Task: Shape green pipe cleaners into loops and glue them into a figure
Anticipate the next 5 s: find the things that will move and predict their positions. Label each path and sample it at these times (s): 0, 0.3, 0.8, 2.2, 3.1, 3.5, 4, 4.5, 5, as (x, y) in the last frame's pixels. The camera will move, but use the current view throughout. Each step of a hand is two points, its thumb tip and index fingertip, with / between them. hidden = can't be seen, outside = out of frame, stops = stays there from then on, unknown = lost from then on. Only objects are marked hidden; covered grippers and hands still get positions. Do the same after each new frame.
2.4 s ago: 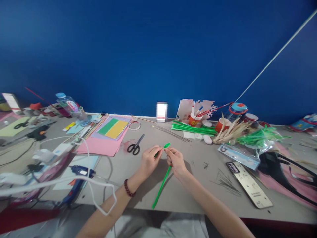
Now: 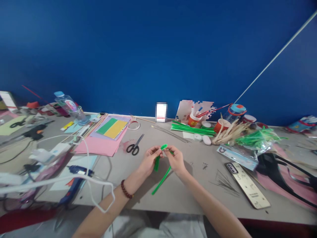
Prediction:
right hand: (165, 149)/(164, 150) (166, 149)/(164, 149) (162, 156)/(159, 152) (167, 149)/(166, 148) (167, 150)/(168, 150) (167, 152)/(168, 151) (168, 150)/(168, 153) (168, 155)/(167, 155) (166, 153)/(167, 153)

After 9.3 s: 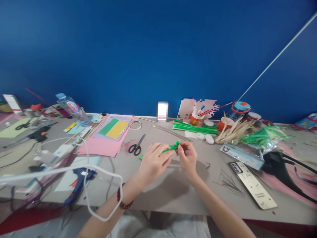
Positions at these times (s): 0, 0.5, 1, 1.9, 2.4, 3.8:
green pipe cleaner figure: (174, 147) (166, 147) (165, 149) (166, 151) (167, 152) (165, 144)
left hand: (168, 156)/(174, 152) (166, 150)/(166, 151) (165, 152)/(165, 154) (167, 153)/(165, 154) (166, 155)/(166, 156) (162, 153)/(167, 150)
right hand: (179, 146)/(179, 146) (171, 149)/(170, 150) (168, 151)/(167, 151) (169, 151)/(168, 153) (168, 154)/(170, 155) (167, 151)/(167, 150)

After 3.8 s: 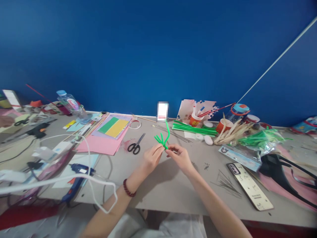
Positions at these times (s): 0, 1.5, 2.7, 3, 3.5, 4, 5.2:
green pipe cleaner figure: (164, 144) (163, 143) (166, 148) (167, 150) stops
left hand: (161, 153)/(167, 149) (165, 150)/(163, 150) (163, 149)/(164, 143) (166, 153)/(167, 153) (166, 153)/(166, 157) (166, 154)/(167, 158) (169, 154)/(166, 159)
right hand: (167, 151)/(166, 149) (166, 150)/(166, 152) (169, 151)/(170, 152) (172, 148)/(172, 153) (171, 154)/(172, 157) stops

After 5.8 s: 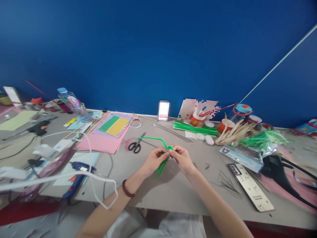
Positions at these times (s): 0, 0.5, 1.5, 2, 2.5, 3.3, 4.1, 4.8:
left hand: (170, 153)/(169, 157) (169, 152)/(169, 156) (166, 149)/(166, 149) (165, 150)/(165, 151) (164, 149)/(163, 149) (163, 148)/(163, 148) (166, 151)/(167, 150) (168, 154)/(168, 154)
right hand: (169, 151)/(173, 155) (169, 150)/(168, 153) (170, 149)/(170, 149) (170, 151)/(167, 151) (171, 150)/(168, 149) (168, 150)/(166, 150) (172, 152)/(166, 151) (170, 153)/(169, 156)

